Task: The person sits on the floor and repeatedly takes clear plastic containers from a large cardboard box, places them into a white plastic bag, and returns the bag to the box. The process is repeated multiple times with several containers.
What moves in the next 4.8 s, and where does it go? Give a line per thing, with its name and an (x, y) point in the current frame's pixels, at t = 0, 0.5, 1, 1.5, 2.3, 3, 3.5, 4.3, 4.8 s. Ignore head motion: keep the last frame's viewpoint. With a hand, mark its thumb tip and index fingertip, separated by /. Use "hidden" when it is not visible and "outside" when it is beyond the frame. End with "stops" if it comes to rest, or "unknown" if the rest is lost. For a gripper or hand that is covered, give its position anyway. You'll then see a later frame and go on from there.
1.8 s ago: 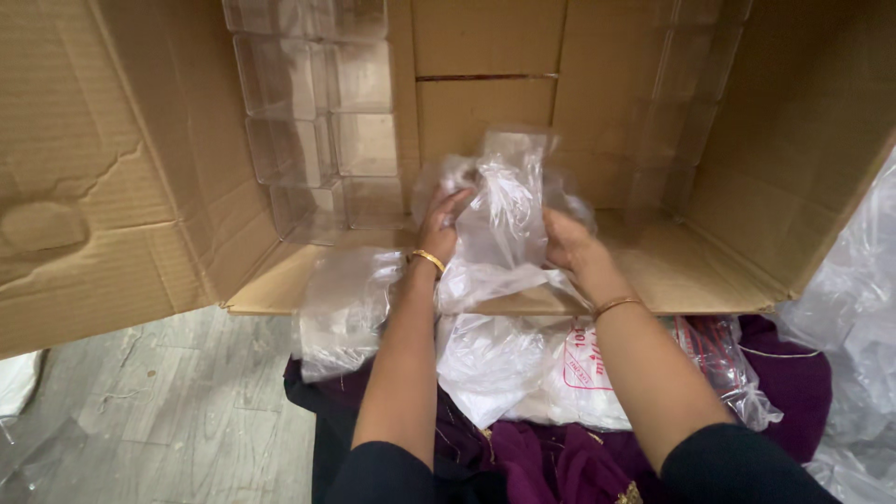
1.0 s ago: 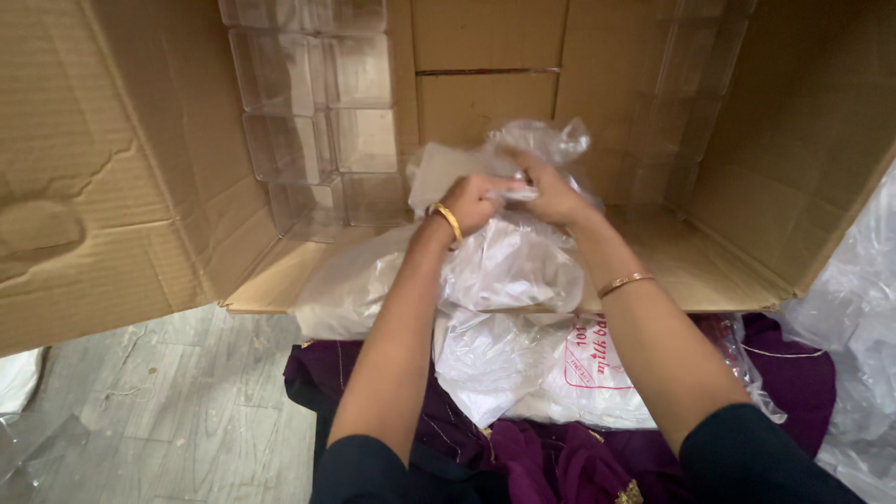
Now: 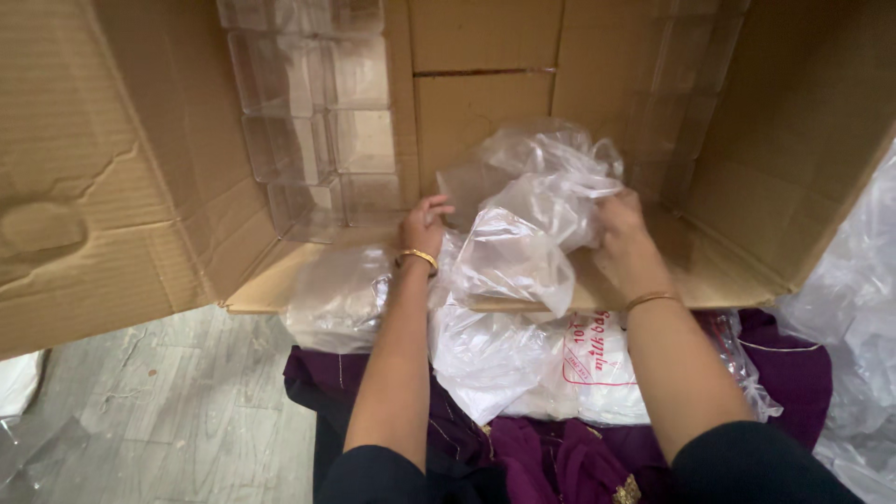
clear plastic bag with a container inside: (535, 210) (550, 212) (524, 214) (564, 238) (680, 285) outside outside outside hidden
thin translucent plastic bag: (483, 357) (483, 357) (483, 357) (483, 357) (505, 277) (626, 333) (618, 340) (611, 317) (594, 326)
left hand: (439, 212)/(449, 186) (436, 212)/(446, 193) (435, 215)/(444, 197) (447, 209)/(454, 183) (654, 223)/(673, 209) (640, 254)/(654, 241) (612, 264)/(629, 252) (570, 256)/(594, 238) (574, 249)/(580, 233)
right hand: (584, 173)/(578, 165) (590, 191)/(581, 182) (569, 190)/(560, 171) (606, 229)/(593, 206) (696, 246)/(707, 220) outside (729, 352)/(724, 305) (720, 301)/(742, 279) (687, 293)/(686, 283)

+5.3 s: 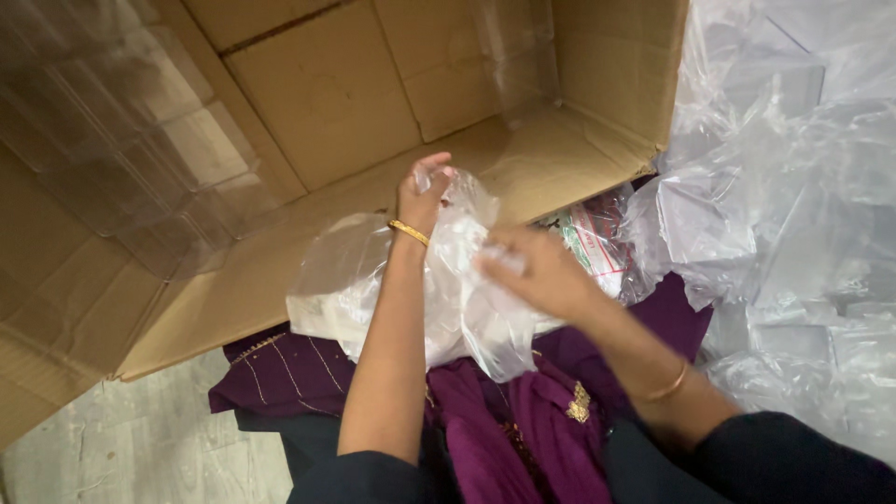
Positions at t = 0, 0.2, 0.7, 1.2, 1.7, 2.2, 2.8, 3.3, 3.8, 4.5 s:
thin translucent plastic bag: (476, 280) (498, 275) (486, 255) (476, 255) (468, 251) (461, 244) (454, 259) (457, 257) stops
left hand: (449, 172)/(447, 158) (456, 175)/(457, 162) (420, 190)/(431, 165) (401, 190)/(399, 152) (405, 162)/(384, 131) (389, 174)/(346, 141) (366, 147)/(339, 132) (372, 141)/(343, 129) (345, 143)/(355, 117) (341, 152)/(377, 131)
right hand: (484, 267)/(485, 242) (528, 97)/(551, 56) (510, 88)/(566, 29) outside outside (445, 52)/outside (394, 54)/outside (392, 140)/(363, 122) (443, 75)/(436, 57) (428, 117)/(428, 96)

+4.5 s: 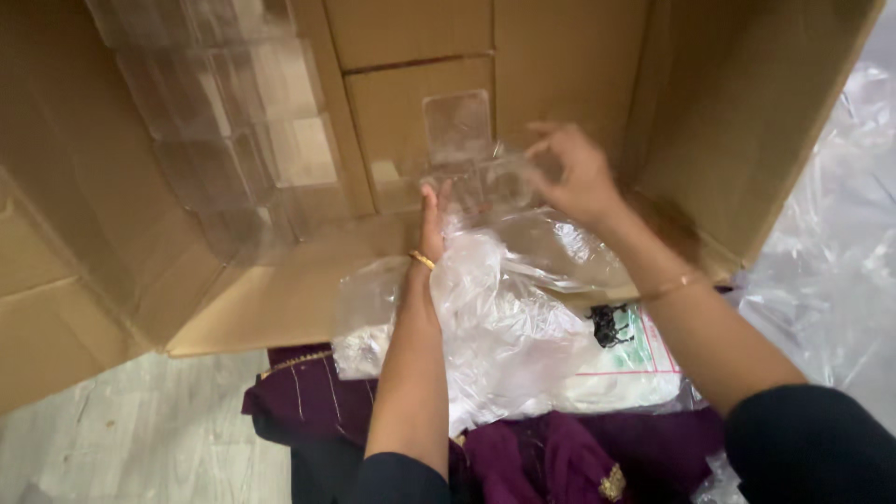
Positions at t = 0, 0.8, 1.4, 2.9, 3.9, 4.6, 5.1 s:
thin translucent plastic bag: (504, 308) (480, 341) (465, 321) (454, 349) (454, 347) (461, 347) (462, 352)
clear square plastic container: (473, 193) (488, 229) (399, 198) (466, 219) (456, 219) (465, 223) (484, 237)
left hand: (422, 186)/(455, 174) (460, 202)/(489, 202) (340, 198)/(389, 169) (414, 192)/(448, 190) (430, 199)/(449, 192) (459, 231)/(443, 209) (461, 238)/(452, 216)
right hand: (524, 179)/(528, 160) (507, 302)/(494, 211) (678, 200)/(647, 181) (478, 265)/(486, 158) (475, 280)/(468, 174) (471, 255)/(474, 173) (497, 236)/(503, 191)

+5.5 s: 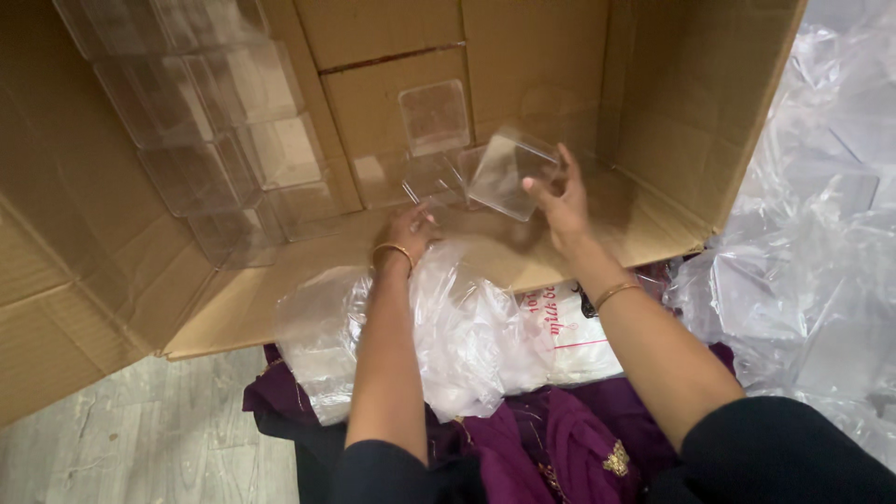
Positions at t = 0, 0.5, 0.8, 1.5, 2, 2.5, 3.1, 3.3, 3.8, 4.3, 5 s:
clear square plastic container: (514, 174) (611, 151) (592, 159) (575, 157) (584, 159) stops
clear square plastic container: (493, 165) (493, 165) (493, 165) (493, 165) (501, 156) (475, 159) (487, 199) (490, 201) (499, 209) (485, 216) (479, 201)
left hand: (429, 219)/(423, 204) (446, 196)/(439, 178) (431, 201)/(428, 183) (410, 216)/(397, 171) (424, 209)/(399, 180) (393, 181)/(406, 174) (432, 189)/(476, 188) (429, 190)/(463, 191) (418, 190)/(462, 198) (430, 195)/(464, 202) (435, 196)/(466, 200)
right hand: (523, 180)/(556, 139) (617, 159)/(663, 114) (576, 157)/(607, 124) (570, 144)/(594, 110) (495, 191)/(484, 126) (475, 166)/(480, 125) (492, 208)/(510, 172) (526, 187)/(536, 162) (515, 202)/(508, 194) (494, 250)/(515, 161) (493, 258)/(500, 152)

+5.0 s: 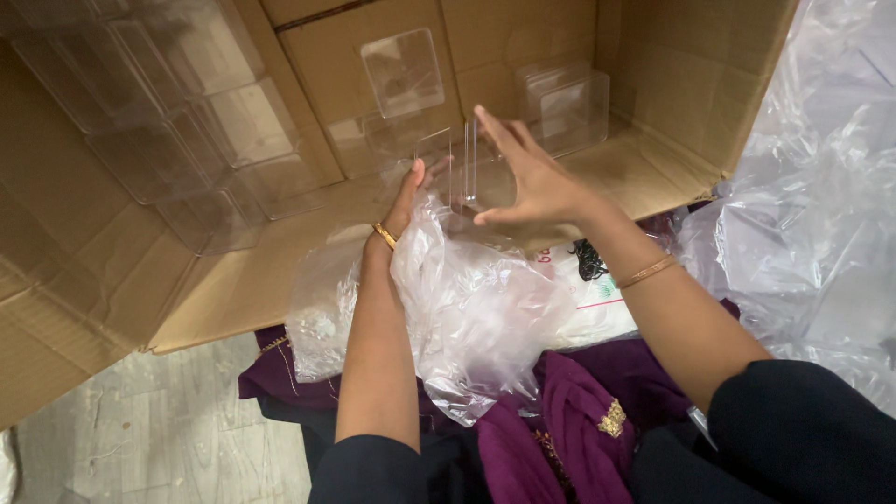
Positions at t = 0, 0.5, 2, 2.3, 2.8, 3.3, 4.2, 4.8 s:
thin translucent plastic bag: (473, 308) (474, 309) (474, 308) (470, 308) (473, 300) (477, 287) (463, 287) (466, 286)
clear square plastic container: (451, 168) (443, 171) (442, 175) (469, 179) (481, 164) (504, 126) (488, 110) (488, 110)
left hand: (417, 161)/(452, 162) (416, 163)/(449, 164) (418, 163)/(457, 160) (412, 164)/(452, 161) (458, 194)/(442, 168) (434, 182)/(409, 149) (385, 189)/(370, 170) (432, 200)/(447, 200)
right hand: (481, 225)/(480, 106) (473, 230)/(469, 111) (461, 243)/(469, 124) (492, 180)/(487, 142) (502, 178)/(510, 124) (511, 142)/(501, 85) (397, 135)/(382, 122) (413, 131)/(406, 109)

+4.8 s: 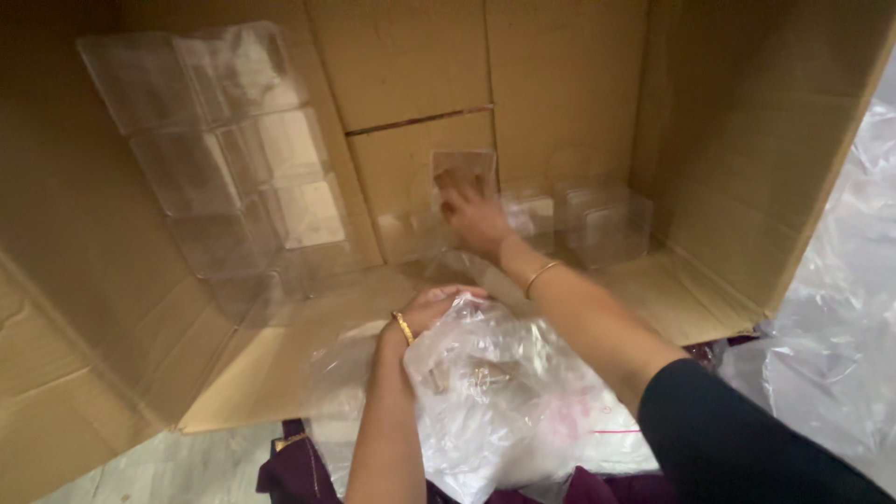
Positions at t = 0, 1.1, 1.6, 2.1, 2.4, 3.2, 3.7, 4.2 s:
thin translucent plastic bag: (490, 385) (473, 370) (480, 375) (493, 389) (495, 392) stops
clear square plastic container: (463, 182) (421, 246) (425, 250) (454, 262) (459, 267) (458, 264) (455, 268) (463, 270)
left hand: (464, 293)/(479, 293) (356, 254)/(388, 220) (374, 258)/(396, 242) (409, 258)/(453, 238) (416, 261)/(453, 240) (423, 264)/(455, 238) (425, 267)/(453, 240) (435, 263)/(461, 242)
right hand: (454, 226)/(449, 206) (459, 273)/(465, 271) (529, 205)/(527, 205) (476, 312)/(474, 238) (486, 327)/(476, 216) (486, 327)/(482, 213) (485, 333)/(473, 223) (486, 339)/(471, 232)

